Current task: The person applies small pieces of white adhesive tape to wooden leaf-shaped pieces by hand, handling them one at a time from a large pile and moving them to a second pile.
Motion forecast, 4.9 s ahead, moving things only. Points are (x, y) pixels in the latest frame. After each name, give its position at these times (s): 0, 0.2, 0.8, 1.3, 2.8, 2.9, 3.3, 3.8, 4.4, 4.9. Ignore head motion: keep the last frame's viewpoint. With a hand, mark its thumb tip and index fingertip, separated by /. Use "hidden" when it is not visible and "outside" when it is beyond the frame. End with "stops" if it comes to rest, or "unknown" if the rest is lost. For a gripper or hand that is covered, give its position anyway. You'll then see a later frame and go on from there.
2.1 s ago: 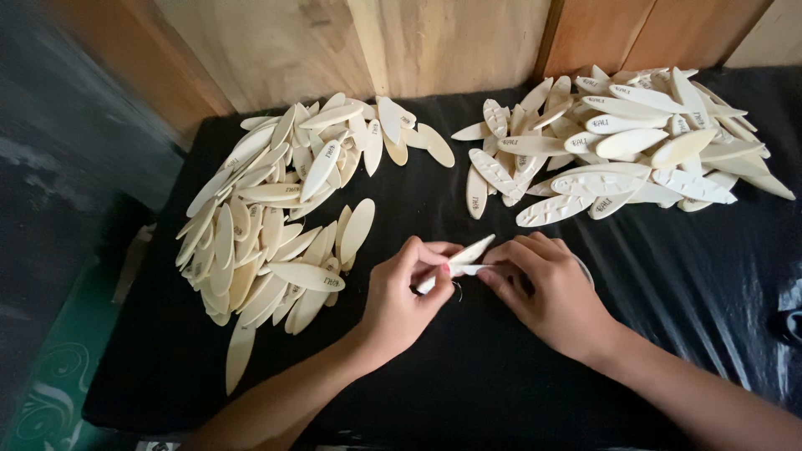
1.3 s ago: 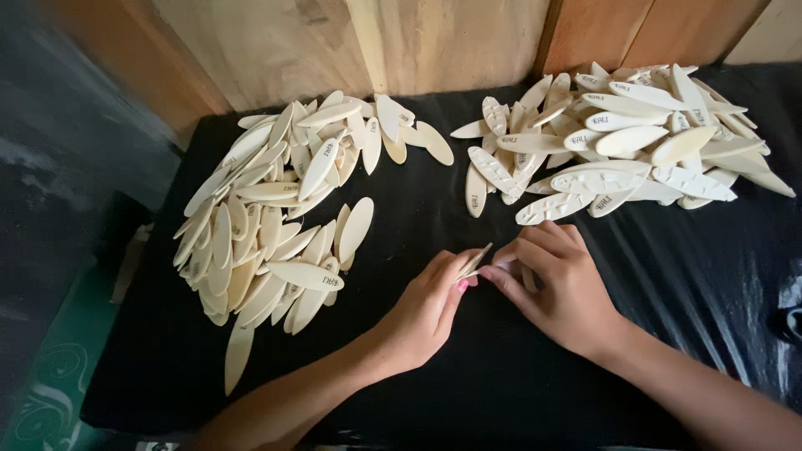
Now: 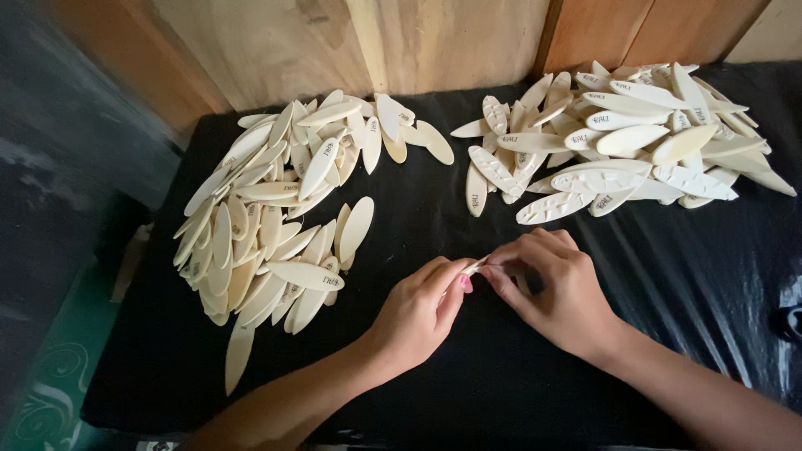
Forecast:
roll of white tape: (554, 284) (554, 284) (554, 284) (554, 284) (554, 284) (554, 284) (554, 284) (577, 266) (558, 253) (545, 245)
leaf-shaped wooden piece: (466, 271) (468, 273) (450, 294) (451, 300) (414, 244) (418, 245) (543, 121) (563, 168) stops
left hand: (463, 280)/(476, 265) (467, 282)/(477, 269) (467, 287)/(478, 278) (471, 291)/(464, 295) (431, 223)/(416, 249) (437, 223)/(417, 250) (560, 115)/(553, 121) (508, 183)/(517, 182) (464, 256)/(466, 229) (458, 252)/(437, 249)
right hand: (487, 274)/(488, 269) (488, 272)/(492, 254) (484, 291)/(482, 281) (479, 290)/(485, 283) (478, 321)/(486, 326) (477, 322)/(485, 328) (477, 327)/(486, 329) (505, 276)/(501, 273) (491, 272)/(470, 237) (527, 222)/(548, 218)

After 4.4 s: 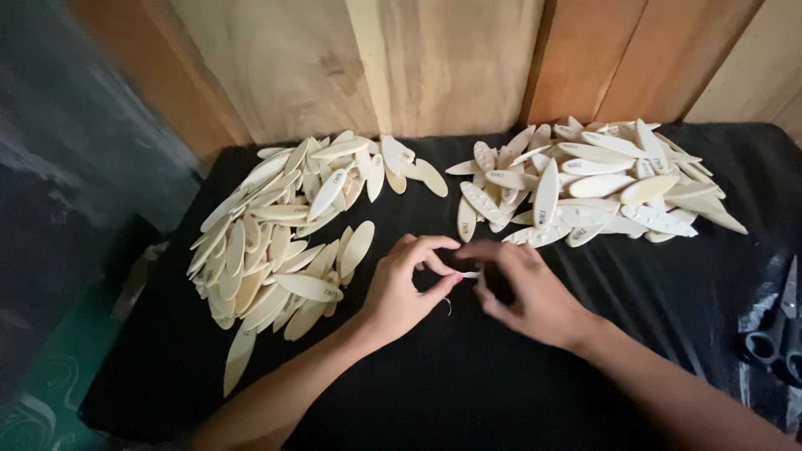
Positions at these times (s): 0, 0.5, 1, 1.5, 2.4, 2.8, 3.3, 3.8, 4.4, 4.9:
roll of white tape: (531, 271) (530, 266) (714, 190) (651, 258) (644, 298) stops
leaf-shaped wooden piece: (356, 248) (356, 248) (356, 248) (356, 248) (356, 248) (356, 248) (356, 248) (356, 248) (356, 248) (409, 257)
left hand: (457, 275)/(458, 249) (451, 269)/(432, 264) (492, 344)/(483, 352) (452, 279)/(445, 274) (410, 252)/(421, 256) (430, 277)/(442, 281) (429, 273)/(441, 280) (438, 277)/(452, 277) (329, 202)/(332, 199) (404, 246)/(385, 231)
right hand: (480, 289)/(462, 256) (514, 249)/(534, 247) (752, 181)/(720, 200) (663, 270)/(678, 262) (518, 264)/(525, 270) (525, 265)/(518, 272) (657, 245)/(606, 230) (466, 303)/(462, 283) (501, 272)/(502, 263) (491, 278)/(491, 276)

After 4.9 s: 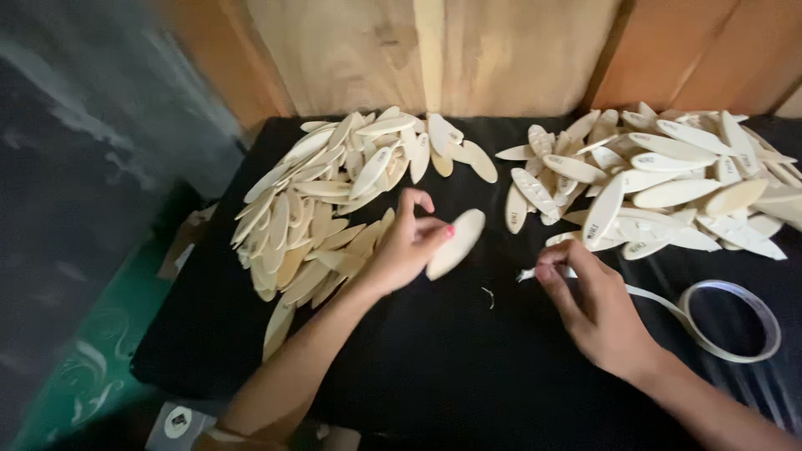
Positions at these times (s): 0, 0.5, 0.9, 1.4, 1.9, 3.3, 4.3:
leaf-shaped wooden piece: (455, 243) (503, 253) (518, 275) (519, 279) (515, 279) (518, 278) (510, 264)
left hand: (450, 232)/(431, 214) (497, 274)/(505, 246) (506, 293)/(525, 272) (506, 296)/(533, 270) (506, 306)/(532, 274) (517, 314)/(534, 270) (499, 295)/(514, 253)
right hand: (543, 273)/(542, 271) (540, 276)/(537, 275) (530, 294)/(529, 293) (519, 298)/(518, 296) (519, 300)/(515, 299) (516, 299)/(514, 288) (535, 285)/(530, 276)

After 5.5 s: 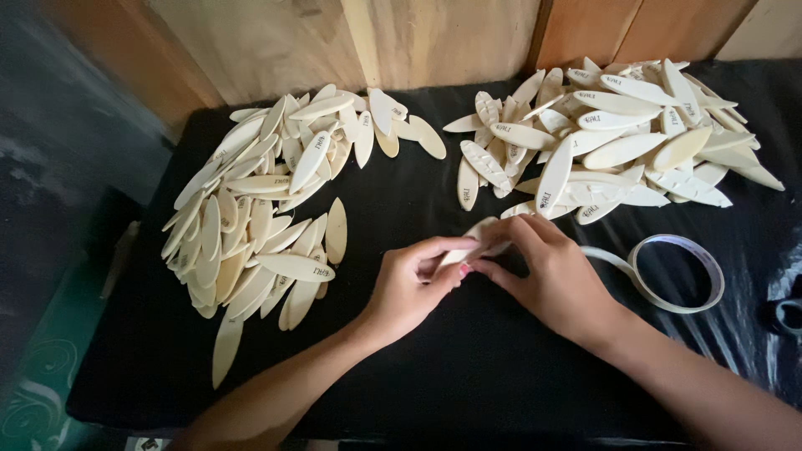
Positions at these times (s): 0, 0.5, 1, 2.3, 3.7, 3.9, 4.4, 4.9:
leaf-shaped wooden piece: (464, 247) (461, 252) (464, 258) (445, 258) (443, 275) (446, 281) (446, 281) (421, 292)
left hand: (465, 271)/(474, 245) (465, 270)/(468, 239) (475, 277)/(478, 239) (461, 263)/(456, 244) (470, 276)/(466, 270) (470, 284)/(468, 278) (476, 285)/(468, 283) (440, 251)/(446, 223)
right hand: (477, 267)/(487, 245) (493, 255)/(495, 245) (492, 250)/(497, 242) (489, 261)/(491, 252) (490, 284)/(480, 267) (488, 290)/(481, 283) (482, 286)/(487, 283) (475, 284)/(475, 276)

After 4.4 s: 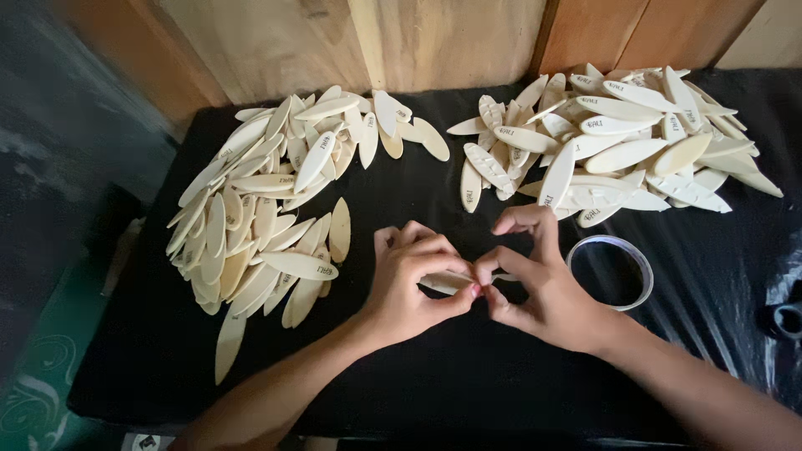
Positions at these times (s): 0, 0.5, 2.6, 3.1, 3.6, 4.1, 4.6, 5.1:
leaf-shaped wooden piece: (449, 282) (423, 293) (415, 291) (415, 291) (415, 291) (419, 285) (452, 204) (494, 220)
left hand: (478, 285)/(470, 284) (442, 253)/(448, 225) unknown
right hand: (484, 287)/(489, 284) (477, 285)/(477, 277) (478, 279)/(485, 271) (487, 267)/(486, 257) (502, 254)/(494, 245) (500, 255)/(499, 199) (544, 209)/(536, 205) (515, 231)/(508, 224)

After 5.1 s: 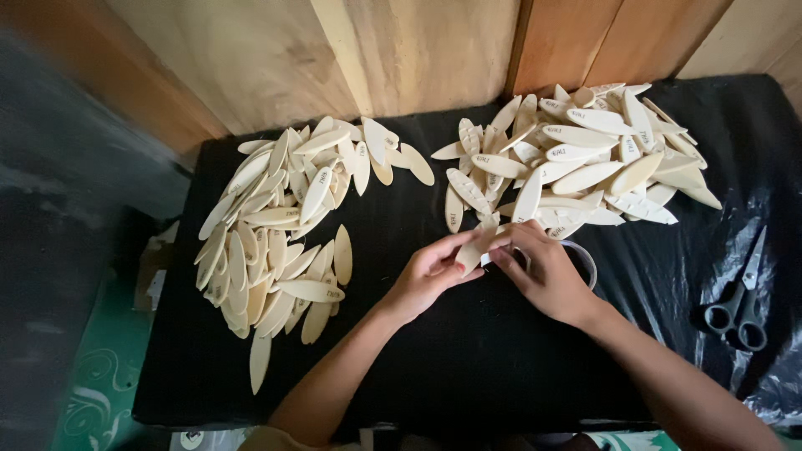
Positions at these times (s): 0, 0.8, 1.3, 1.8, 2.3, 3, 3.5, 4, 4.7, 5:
leaf-shaped wooden piece: (476, 246) (482, 251) (482, 250) (481, 251) (482, 253) (482, 249) (470, 239) (459, 232) (481, 249) (480, 250)
left hand: (468, 267)/(477, 231) (473, 274)/(486, 239) (475, 277)/(485, 241) (476, 279)/(482, 241) (474, 277)/(483, 241) (478, 277)/(486, 241) (463, 266)/(470, 232) (458, 252)/(460, 228) (480, 270)/(484, 243) (477, 270)/(483, 245)
right hand: (493, 257)/(487, 251) (486, 273)/(483, 267) (484, 274)/(480, 268) (481, 275)/(479, 268) (482, 276)/(478, 265) (481, 272)/(493, 258) (481, 261)/(500, 230) (496, 249)/(505, 246) (497, 250)/(513, 246) (498, 249)/(513, 244)

